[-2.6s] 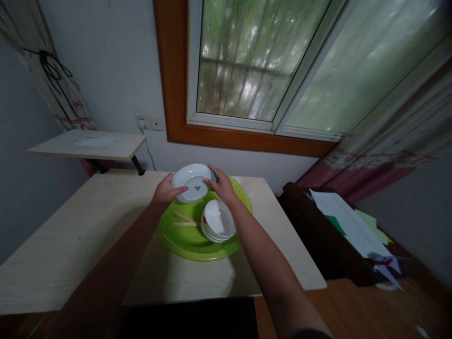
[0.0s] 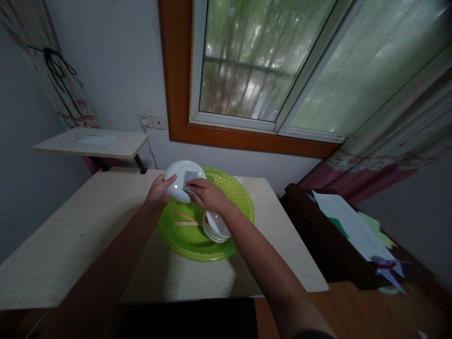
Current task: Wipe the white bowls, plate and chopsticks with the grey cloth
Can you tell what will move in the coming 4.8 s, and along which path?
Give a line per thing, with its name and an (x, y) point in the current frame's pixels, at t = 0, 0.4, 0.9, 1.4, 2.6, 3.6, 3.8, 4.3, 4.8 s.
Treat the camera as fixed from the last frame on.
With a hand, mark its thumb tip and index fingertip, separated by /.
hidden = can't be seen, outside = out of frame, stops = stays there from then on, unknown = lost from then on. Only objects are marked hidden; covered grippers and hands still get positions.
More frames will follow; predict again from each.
grey cloth: (190, 180) (197, 176) (186, 187) (196, 183) (189, 184) (197, 176) (193, 179) (200, 177) (188, 186)
right hand: (191, 194)/(184, 189) (194, 187)/(192, 178) (189, 194)/(182, 187) (196, 185)/(193, 183) (191, 192)/(185, 183) (195, 188)/(191, 183) (192, 190)/(188, 177) (195, 188)/(194, 186) (190, 192)/(183, 182)

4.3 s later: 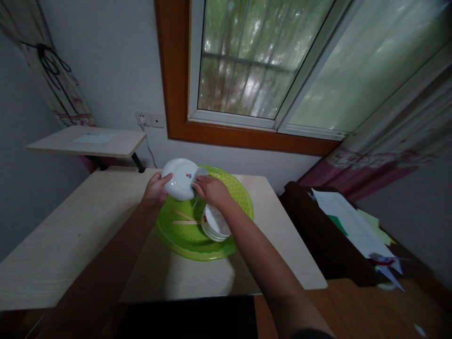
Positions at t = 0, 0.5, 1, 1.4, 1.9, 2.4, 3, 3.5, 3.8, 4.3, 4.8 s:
grey cloth: (198, 176) (187, 185) (193, 185) (189, 182) (190, 187) (187, 189) (184, 186) (197, 180) (184, 187) (192, 178) (199, 176)
left hand: (174, 174)/(170, 174) (180, 178)/(176, 176) (176, 176)/(171, 175) (179, 178)/(175, 175) (175, 175)/(171, 174) (179, 177)/(176, 175) (179, 177)/(174, 176) (175, 175)/(171, 175) (175, 175)/(171, 175) (175, 176)/(174, 175) (164, 172)/(166, 168)
right hand: (194, 187)/(193, 185) (188, 192)/(181, 181) (192, 190)/(190, 189) (191, 187)/(187, 176) (191, 195)/(187, 192) (195, 184)/(194, 173) (190, 194)/(184, 186) (197, 183)/(199, 183) (190, 193)/(185, 190) (200, 182)/(198, 172) (207, 179)/(206, 176)

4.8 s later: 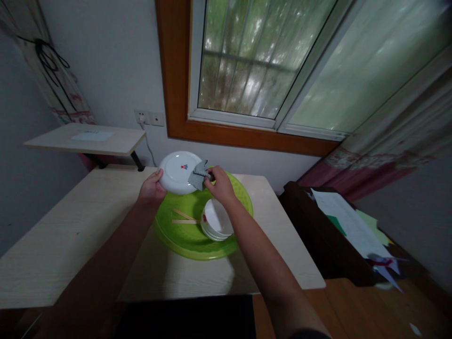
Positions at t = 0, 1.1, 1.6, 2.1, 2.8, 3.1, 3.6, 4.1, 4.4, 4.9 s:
white plate: (181, 172) (179, 173) (180, 174) (180, 172) (191, 181) (186, 176) (186, 178) (190, 182) (191, 183) (196, 186)
grey cloth: (198, 175) (193, 180) (178, 186) (199, 185) (208, 171) (208, 176) (217, 180) stops
left hand: (163, 171)/(165, 167) (165, 171)/(166, 168) (171, 172)/(171, 170) (166, 171)/(166, 168) (177, 177)/(174, 177) (171, 173)/(170, 172) (178, 176)/(173, 175) (187, 184)/(182, 182) (190, 186)/(184, 186) (195, 195)/(193, 192)
right hand: (206, 178)/(205, 175) (200, 186)/(197, 184) (186, 196)/(176, 192) (206, 187)/(198, 187) (216, 173)/(208, 167) (215, 177)/(208, 174) (222, 173)/(218, 177) (224, 172)/(220, 176) stops

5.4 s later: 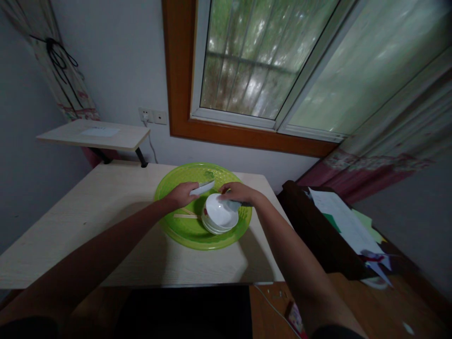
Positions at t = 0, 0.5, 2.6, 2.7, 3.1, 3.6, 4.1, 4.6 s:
wooden chopsticks: (186, 215) (186, 215) hidden (196, 220) (196, 224) (190, 216) (182, 195) (188, 187)
right hand: (219, 198)/(220, 195) (222, 214)/(222, 212) (224, 213)/(222, 209) (224, 211)/(222, 208) (225, 209)/(223, 206) (225, 208)/(224, 205) (226, 208)/(225, 205) (224, 204)/(225, 197)

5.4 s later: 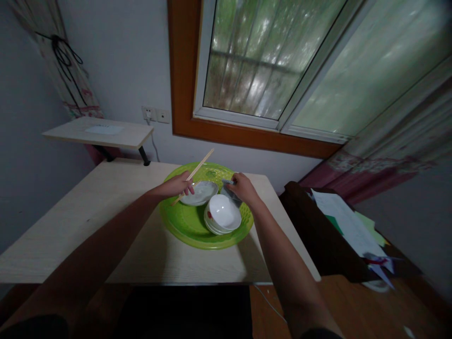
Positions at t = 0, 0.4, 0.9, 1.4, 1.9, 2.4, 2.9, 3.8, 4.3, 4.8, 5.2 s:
grey cloth: (231, 191) (234, 182) (214, 176) (203, 171) (208, 172) (219, 170) (213, 176) (203, 187) (211, 183) stops
wooden chopsticks: (194, 173) (206, 173) (203, 168) (202, 169) (209, 171) (206, 177) (204, 170) (199, 180) (200, 177) stops
left hand: (194, 181)/(195, 185) (199, 182)/(194, 191) (195, 176)/(194, 185) (197, 178)/(194, 187) (201, 182)/(198, 191) (201, 182)/(201, 189) (194, 178)/(193, 182) (197, 181)/(197, 184) (193, 179)/(195, 181) (191, 176)/(193, 178) (189, 174)/(191, 177)
right hand: (228, 184)/(232, 183) (235, 170)/(237, 175) (217, 166)/(220, 169) (208, 166)/(206, 169) (212, 168)/(214, 170) (217, 167)/(219, 166) unknown

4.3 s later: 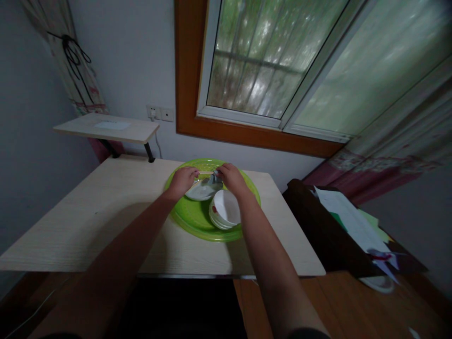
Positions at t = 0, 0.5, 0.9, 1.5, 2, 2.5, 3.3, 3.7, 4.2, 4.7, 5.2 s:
grey cloth: (215, 179) (215, 178) (215, 179) (215, 181) (215, 175) (213, 176) (207, 180) (207, 179) (206, 178) (212, 178) (211, 175)
left hand: (198, 173)/(200, 176) (196, 170)/(198, 174) (194, 169)/(196, 172) (199, 172)/(200, 175) (192, 168)/(195, 171) (190, 169)/(192, 171) (195, 172)/(198, 174) (197, 172)/(199, 175) (196, 170)/(198, 173) (193, 169)/(195, 170) (191, 167)/(193, 168)
right hand: (217, 174)/(214, 171) (218, 172)/(215, 170) (220, 171)/(218, 170) (211, 174)/(209, 173) (226, 169)/(224, 164) (222, 169)/(220, 167) (210, 172)/(208, 176) (210, 178)/(210, 177) (211, 175)/(210, 176) (218, 174)/(218, 172) (216, 171)/(216, 169)

